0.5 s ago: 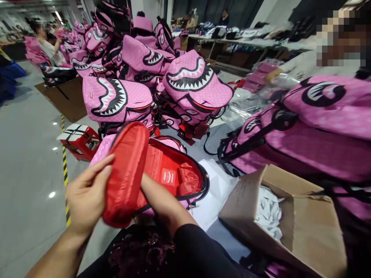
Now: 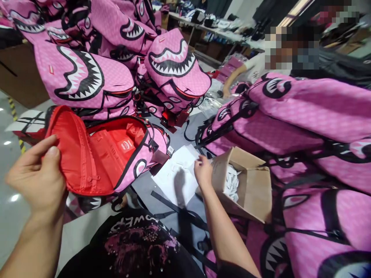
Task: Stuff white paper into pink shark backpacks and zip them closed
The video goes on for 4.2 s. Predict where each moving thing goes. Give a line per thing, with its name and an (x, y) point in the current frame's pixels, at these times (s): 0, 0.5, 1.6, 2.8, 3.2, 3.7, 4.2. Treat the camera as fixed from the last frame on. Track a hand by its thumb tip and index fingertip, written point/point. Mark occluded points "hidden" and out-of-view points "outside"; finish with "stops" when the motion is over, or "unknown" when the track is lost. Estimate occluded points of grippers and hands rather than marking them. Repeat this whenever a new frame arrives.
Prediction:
pink shark backpack with red lining: (107, 161) (115, 165) (80, 174) (68, 163) (79, 159) (86, 159) (89, 158)
white paper sheet: (179, 175) (183, 172) (150, 149) hidden (148, 155) (150, 154) (145, 158)
left hand: (65, 148)/(57, 136) (95, 147)/(86, 125) (77, 160)/(84, 146) (68, 153)/(80, 141) (75, 150)/(83, 142) (79, 150)/(85, 144) (79, 148)/(85, 141)
right hand: (193, 164)/(192, 159) (198, 171)/(198, 171) (121, 137)/(121, 140) unknown

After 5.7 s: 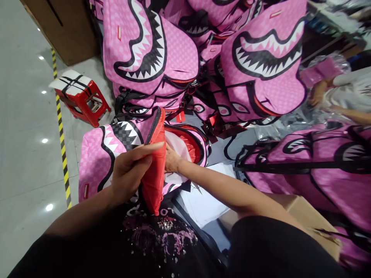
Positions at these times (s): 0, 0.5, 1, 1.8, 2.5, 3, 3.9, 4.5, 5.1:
pink shark backpack with red lining: (139, 161) (156, 160) stops
white paper sheet: hidden (186, 154) (181, 145) (175, 144) (180, 152) (182, 153) (177, 155) stops
left hand: (152, 157)/(158, 147) (141, 168)/(153, 156) (176, 165)/(178, 166) (166, 163)/(166, 169) (170, 171)/(167, 165) (174, 146)/(175, 143) (168, 149)/(167, 147) (169, 153)/(167, 148) (165, 156)/(170, 144)

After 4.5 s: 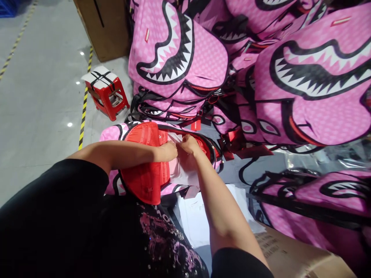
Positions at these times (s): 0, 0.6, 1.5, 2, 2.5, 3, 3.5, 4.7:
white paper sheet: (182, 164) (182, 165) (183, 155) (179, 153) (181, 156) stops
left hand: (173, 158)/(173, 153) (169, 161)/(177, 150) (180, 171)/(184, 163) (175, 173)/(181, 163) (175, 177)/(182, 163) (170, 177)/(179, 165) (165, 176)/(179, 166) (172, 181)/(186, 173)
right hand: (179, 145)/(180, 141) (186, 142)/(187, 136) (204, 173)/(197, 167) (178, 184)/(184, 182) (178, 199)/(180, 190) (187, 183)/(181, 177) (177, 186)/(168, 181) (201, 163)/(195, 166)

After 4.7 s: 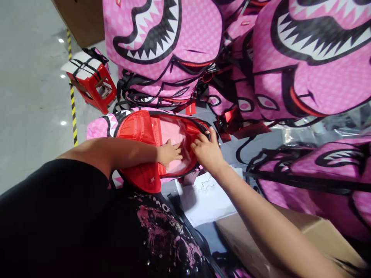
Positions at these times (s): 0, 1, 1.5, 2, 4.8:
white paper sheet: (174, 144) (173, 144) (173, 143) (173, 153) hidden
left hand: (168, 169)/(182, 160) (175, 145)/(182, 139) (178, 141)/(181, 129) (191, 146)/(187, 135) (169, 125)/(168, 98)
right hand: (195, 148)/(189, 152) (173, 161)/(183, 151) (171, 156)/(179, 148) (171, 175)/(164, 165) (220, 178)/(211, 169)

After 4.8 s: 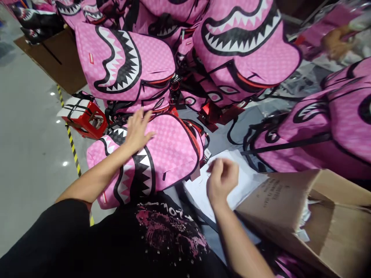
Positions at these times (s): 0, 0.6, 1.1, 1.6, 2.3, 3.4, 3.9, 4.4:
pink shark backpack with red lining: (146, 160) (144, 160) (142, 162) (142, 159) (144, 161) hidden (150, 212) (148, 157)
left hand: (155, 132)/(147, 112) (122, 138)/(112, 131) stops
right hand: (208, 160)/(201, 156) (172, 174)/(173, 176) (169, 182)/(169, 180) (158, 191)/(161, 189) (198, 170)/(192, 167) unknown

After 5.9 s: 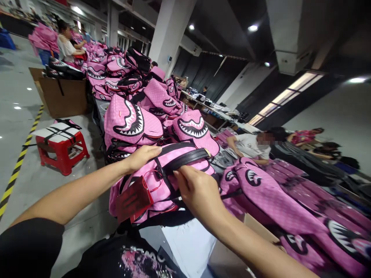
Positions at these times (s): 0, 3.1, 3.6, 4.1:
pink shark backpack with red lining: hidden (145, 186) (146, 181) (155, 181)
left hand: (164, 148)/(170, 153) (189, 210)/(183, 189) (169, 179)/(169, 168) (164, 173)/(163, 171)

